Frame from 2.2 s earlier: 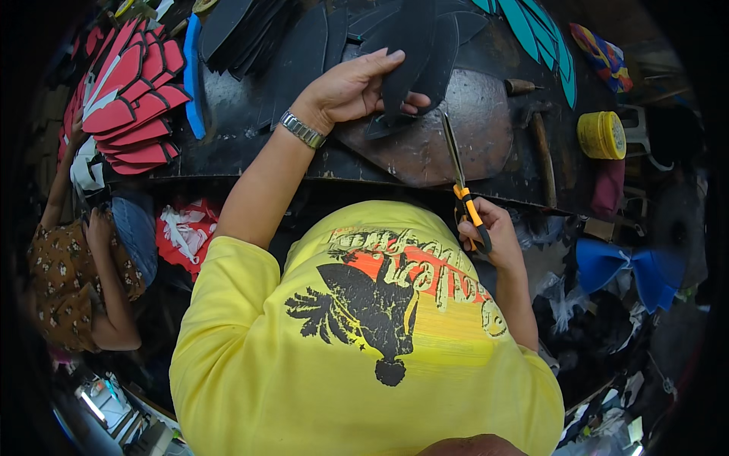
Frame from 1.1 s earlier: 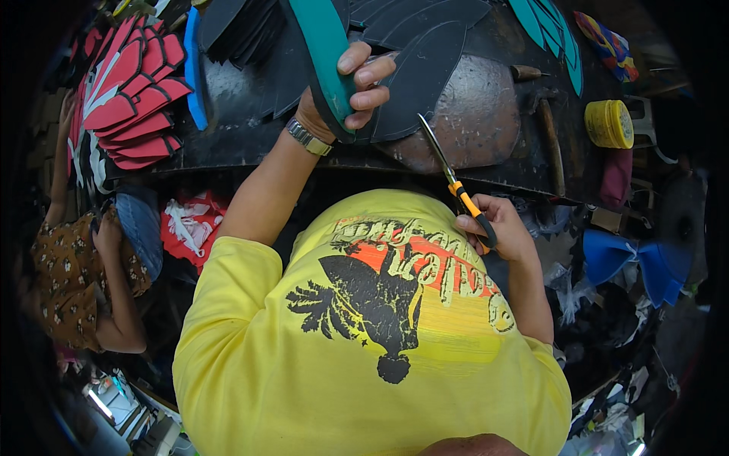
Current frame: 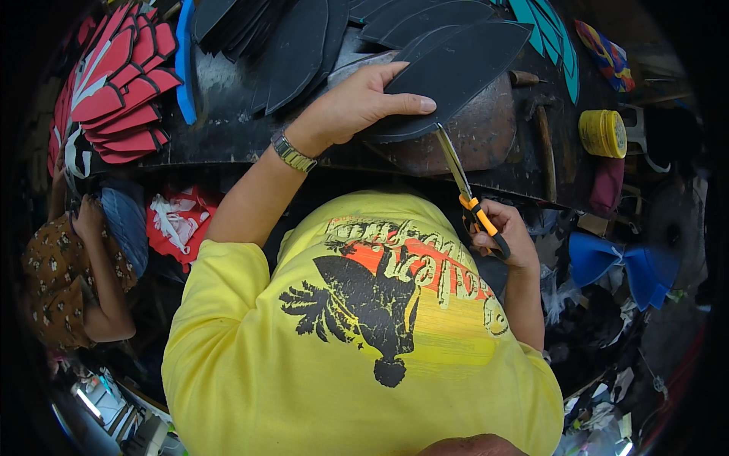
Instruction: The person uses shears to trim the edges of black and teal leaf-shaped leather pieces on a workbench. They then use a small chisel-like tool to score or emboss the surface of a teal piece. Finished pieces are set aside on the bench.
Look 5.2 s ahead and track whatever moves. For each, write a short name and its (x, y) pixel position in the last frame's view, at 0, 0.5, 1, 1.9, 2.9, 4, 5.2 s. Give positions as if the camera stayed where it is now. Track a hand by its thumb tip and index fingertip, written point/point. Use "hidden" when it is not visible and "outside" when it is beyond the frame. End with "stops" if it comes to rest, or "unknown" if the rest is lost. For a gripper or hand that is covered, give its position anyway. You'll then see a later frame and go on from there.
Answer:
orange and black shears: (468, 199) (467, 201) (465, 196) (457, 173) (467, 186) (466, 199) (462, 209)
black and teal leaf-shaped piece: (449, 75) (452, 79) (445, 79) (293, 34) (282, 49) stops
black leaf-shaped leather piece: (427, 43) (427, 43) (427, 43) (427, 43) (428, 81) (436, 66) (444, 87)
left hand: (432, 109)/(435, 80) (429, 111)/(434, 86) (430, 108)/(430, 90) (289, 62)/(260, 23) (410, 118)/(397, 60) (407, 106)/(429, 94) (422, 111)/(423, 96)
right hand: (470, 241)/(476, 224) (471, 238)/(473, 225) (462, 234)/(473, 222) (452, 212)/(470, 207) (454, 219)/(464, 215) (460, 235)/(467, 228) (467, 250)/(468, 232)

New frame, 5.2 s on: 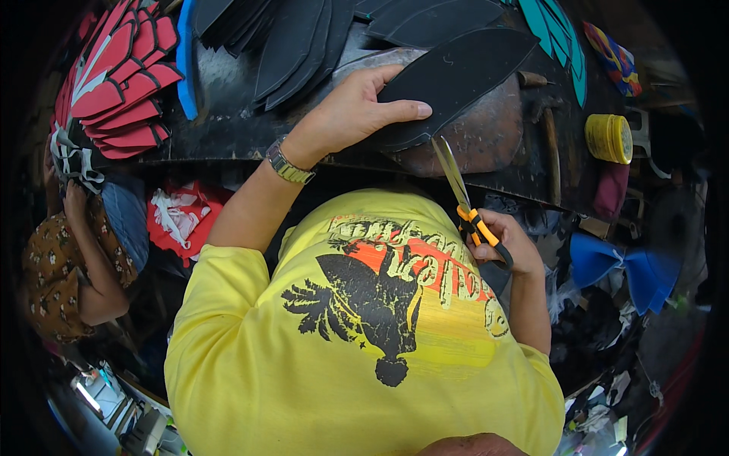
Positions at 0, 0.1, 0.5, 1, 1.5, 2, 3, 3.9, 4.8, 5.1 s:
orange and black shears: (466, 210) (466, 211) (471, 216) (469, 215) (470, 211) (470, 209) (466, 174) (465, 208) stops
black leaf-shaped leather piece: (452, 87) (449, 90) (455, 99) (453, 103) (452, 102) (452, 101) (293, 32) (288, 45) stops
black leaf-shaped leather piece: hidden hidden hidden hidden hidden hidden (428, 105) (460, 95) (467, 105) (466, 103)
left hand: (430, 111)/(430, 94) (427, 116)/(428, 99) (430, 125)/(438, 105) (436, 124)/(437, 108) (437, 124)/(437, 108) (434, 124)/(439, 108) (325, 39)/(311, 1) (430, 114)/(435, 86) (433, 123)/(442, 97) (433, 120)/(443, 97)
right hand: (471, 252)/(471, 234) (471, 252)/(473, 234) (478, 256)/(479, 237) (480, 256)/(474, 236) (473, 251)/(480, 232) (471, 250)/(482, 230) (460, 213)/(483, 208) (467, 251)/(474, 233) stops

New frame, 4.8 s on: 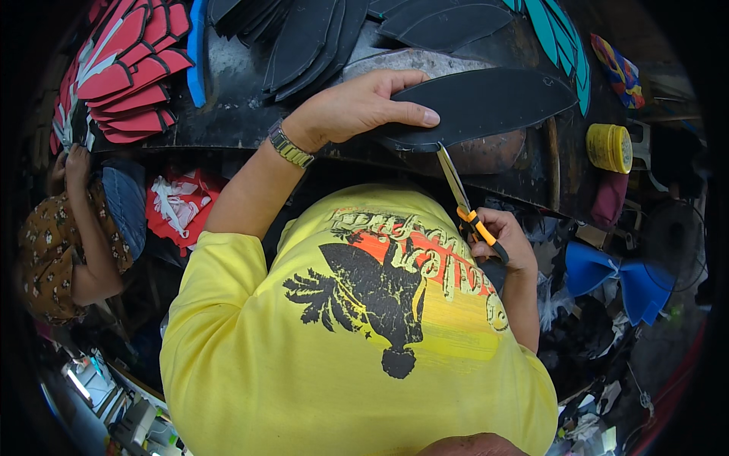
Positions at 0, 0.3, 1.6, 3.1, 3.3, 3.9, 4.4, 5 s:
orange and black shears: (466, 212) (467, 210) (447, 186) (480, 181) (477, 185) (464, 201) (477, 195) (476, 203)
black leaf-shaped leather piece: (473, 107) (472, 106) outside (336, 15) stops
black leaf-shaped leather piece: hidden (454, 27) (454, 27) (484, 52) (482, 76) (495, 116) (496, 98) (492, 100)
left hand: (439, 122)/(449, 99) (440, 120)/(450, 98) (306, 13)/outside (450, 52)/(431, 46) (451, 71)/(434, 55) (450, 92)/(429, 88) (453, 107)/(451, 99) (457, 105)/(459, 104)
right hand: (471, 253)/(473, 235) (468, 250)/(476, 233) (446, 221)/(468, 218) (468, 215)/(474, 209) (467, 219)/(473, 213) (460, 238)/(469, 227) (470, 235)/(474, 222) (471, 241)/(477, 226)

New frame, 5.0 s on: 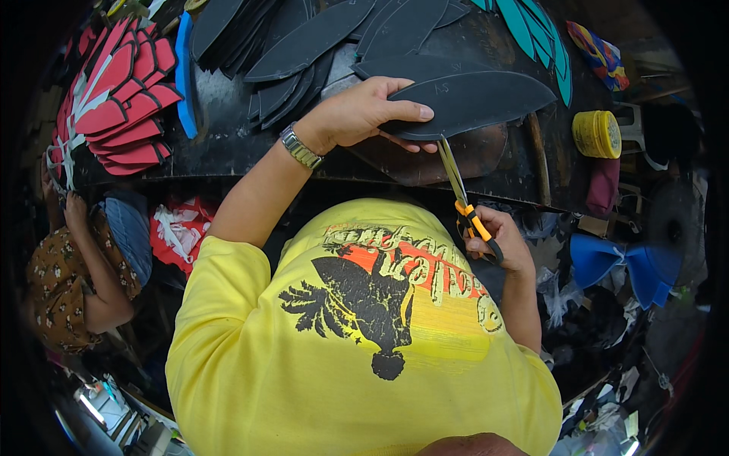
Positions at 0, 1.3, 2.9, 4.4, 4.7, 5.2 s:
orange and black shears: (465, 207) (463, 199) (470, 197) (466, 195) (465, 194) (460, 190)
black leaf-shaped leather piece: (467, 104) (462, 102) (300, 51) stops
black leaf-shaped leather piece: (416, 66) (416, 66) (458, 79) (465, 89) (465, 93) (454, 88)
left hand: (432, 114)/(436, 113) (429, 108)/(435, 106) (420, 96)/(406, 67) (445, 108)/(440, 94) (444, 110)/(442, 94) (430, 104)/(425, 90)
right hand: (463, 245)/(469, 230) (459, 237)/(470, 224) (461, 233)/(469, 224) (459, 232)/(469, 220) (459, 232)/(470, 220) (454, 228)/(477, 223)

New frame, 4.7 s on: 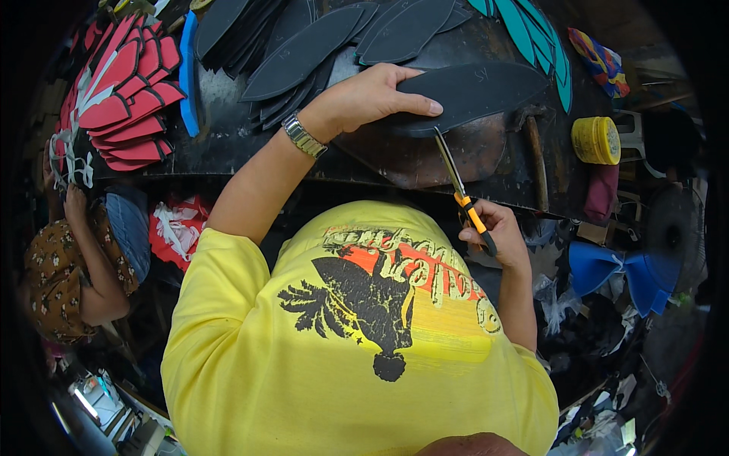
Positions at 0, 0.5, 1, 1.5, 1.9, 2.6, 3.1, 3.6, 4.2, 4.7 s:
orange and black shears: (462, 198) (458, 194) (461, 165) (479, 109) (475, 112) (482, 116) (484, 123) (495, 142) (481, 180) (481, 190)
black leaf-shaped leather piece: (464, 97) (453, 92) (313, 36) hidden hidden (318, 45) stops
black leaf-shaped leather piece: (410, 28) (410, 28) (410, 28) (415, 24) (404, 22) (462, 41) (474, 39) (469, 37) (488, 68) (481, 76)
left hand: (442, 114)/(441, 98) (428, 108)/(424, 94) (297, 55)/(279, 29) (403, 63)/(398, 0) (405, 29)/outside (457, 32)/outside (452, 57)/(452, 26) (454, 53)/(442, 42) (469, 86)/(463, 77) (460, 94)/(457, 80)
right hand: (456, 236)/(468, 224) (451, 232)/(474, 228) (447, 202)/(470, 202) (451, 137)/(467, 141) (448, 133)/(466, 139) (452, 135)/(469, 139) (452, 139)/(470, 142) (470, 174)/(479, 170) (475, 213)/(476, 209) (477, 228)/(484, 217)

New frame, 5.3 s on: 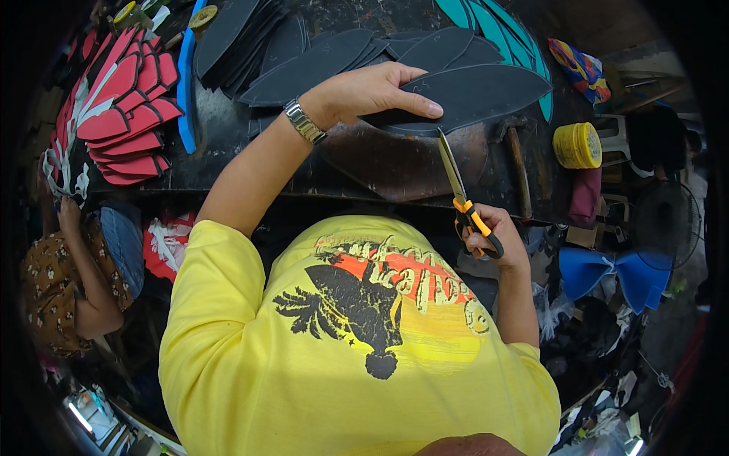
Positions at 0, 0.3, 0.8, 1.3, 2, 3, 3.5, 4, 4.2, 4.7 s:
orange and black shears: (464, 205) (463, 208) (463, 206) (446, 190) (441, 189) (462, 198) (460, 206) (459, 208) (460, 207) (464, 192)
black leaf-shaped leather piece: (460, 98) (463, 102) (459, 103) (351, 46) (305, 49) stops
black leaf-shaped leather piece: (435, 50) (435, 50) (435, 50) (435, 50) (434, 55) (462, 94) (461, 103) (463, 104) (461, 105) (350, 52)
left hand: (440, 116)/(441, 106) (439, 119)/(441, 108) (436, 119)/(436, 107) (347, 55)/(336, 49) (425, 77)/(413, 46) (443, 104)/(445, 98) (440, 111)/(443, 109) (440, 112)/(441, 113) (438, 111)/(441, 114) (329, 52)/(316, 38)
right hand: (463, 242)/(466, 226) (465, 243)/(459, 224) (459, 242)/(471, 229) (438, 225)/(465, 225) (432, 224)/(454, 222) (458, 234)/(459, 225) (457, 243)/(463, 230) (455, 245)/(464, 232) (453, 243)/(465, 232) (451, 224)/(472, 225)

